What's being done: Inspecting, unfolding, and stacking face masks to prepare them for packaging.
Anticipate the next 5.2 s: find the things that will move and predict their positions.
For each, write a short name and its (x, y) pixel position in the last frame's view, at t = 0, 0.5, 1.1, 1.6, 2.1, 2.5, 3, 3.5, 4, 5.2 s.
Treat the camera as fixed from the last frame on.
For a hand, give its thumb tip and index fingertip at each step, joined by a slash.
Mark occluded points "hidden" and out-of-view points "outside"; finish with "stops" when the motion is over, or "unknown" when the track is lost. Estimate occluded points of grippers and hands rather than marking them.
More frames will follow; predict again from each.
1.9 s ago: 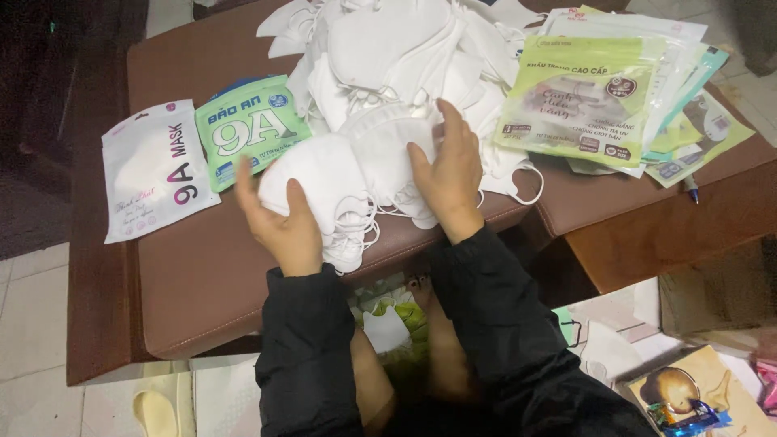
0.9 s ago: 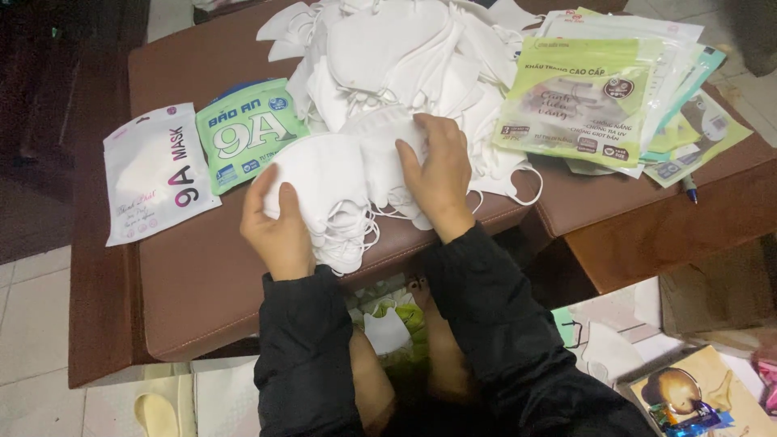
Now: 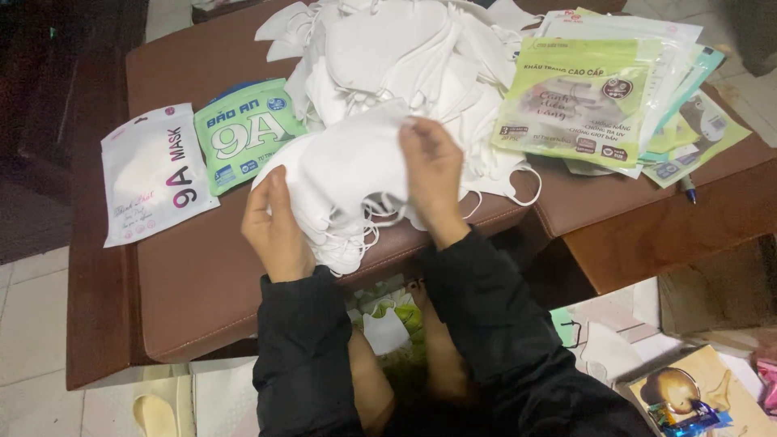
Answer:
stack of white face masks: (313, 206) (316, 189) (315, 189) (321, 192) (313, 187) (313, 189) (311, 191) (335, 197) (274, 173) (306, 184)
white face mask: (354, 158) (312, 175) (308, 176) hidden hidden hidden hidden hidden hidden hidden
white face mask: hidden (374, 139) (402, 115) (319, 170) (306, 176) (309, 177) (305, 179) hidden hidden hidden
white face mask: hidden hidden hidden (443, 143) (443, 143) (443, 143) (448, 121) (370, 172) (284, 168) (327, 176)
left hand: (281, 174)/(285, 167) (283, 179)/(272, 167) (281, 185)/(276, 172) (304, 176)/(296, 161) (279, 187)/(272, 175) (282, 189)/(276, 177) (276, 189)/(272, 176) (310, 170)/(306, 168) (224, 188)/(217, 177) (270, 184)/(246, 169)
right hand: (405, 127)/(406, 117) (385, 138)/(410, 94) (440, 114)/(441, 108) (355, 156)/(353, 153) (371, 165)/(380, 120) (379, 159)/(392, 109) (430, 118)/(432, 110) (376, 146)/(380, 136) (348, 182)/(364, 138) (411, 137)/(433, 91)

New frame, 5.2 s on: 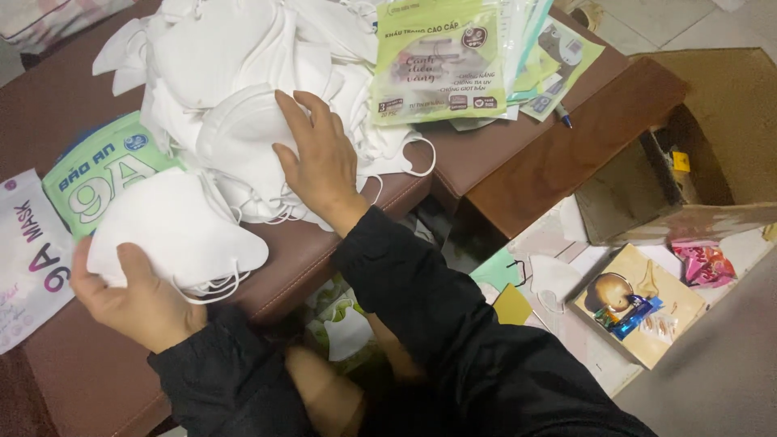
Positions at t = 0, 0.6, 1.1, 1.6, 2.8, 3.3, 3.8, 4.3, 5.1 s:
stack of white face masks: (176, 233) (210, 235) (214, 245) (215, 246) (209, 247) (213, 237) (211, 233) (205, 233) (200, 229)
white face mask: (172, 228) (206, 231) (206, 248) hidden hidden hidden hidden hidden hidden
white face mask: (245, 140) (250, 147) (222, 166) (197, 228) (187, 236) hidden hidden hidden hidden
white face mask: hidden hidden hidden (269, 134) (225, 177) (199, 215) (192, 213) (188, 212) hidden
white face mask: hidden hidden hidden hidden hidden (262, 144) (262, 144) (265, 134) (189, 211)
left hand: (129, 248)/(91, 241) (159, 241)/(152, 228) (125, 232)/(160, 226) (158, 231)/(151, 214) (163, 228)/(158, 218) (179, 221)/(162, 205) (163, 240)/(86, 238) (152, 230)/(147, 218) (162, 228)/(140, 216)
right hand: (281, 147)/(282, 96) (284, 137)/(287, 131) (270, 128)/(278, 124) (235, 173)/(235, 168) (255, 152)/(257, 145) (219, 196)/(220, 162) (285, 151)/(283, 109) (303, 116)/(305, 104) (260, 142)/(260, 118)

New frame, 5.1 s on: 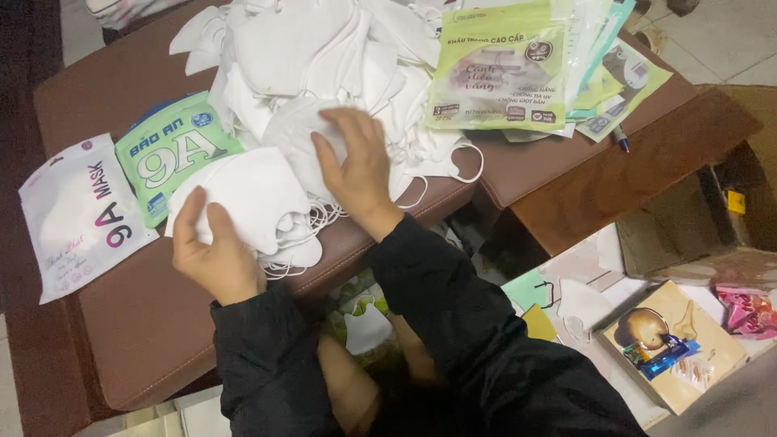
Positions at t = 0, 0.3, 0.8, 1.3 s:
white face mask: (243, 194) (243, 194) (242, 198) (226, 204)
white face mask: (301, 143) (301, 143) (306, 148) (297, 159)
left hand: (216, 208)/(198, 193) (219, 207)/(209, 192) (214, 209)/(208, 195) (206, 193)/(211, 188)
right hand: (317, 136)/(320, 113) (329, 134)/(330, 95) (338, 118)/(331, 117) (354, 114)/(352, 105)

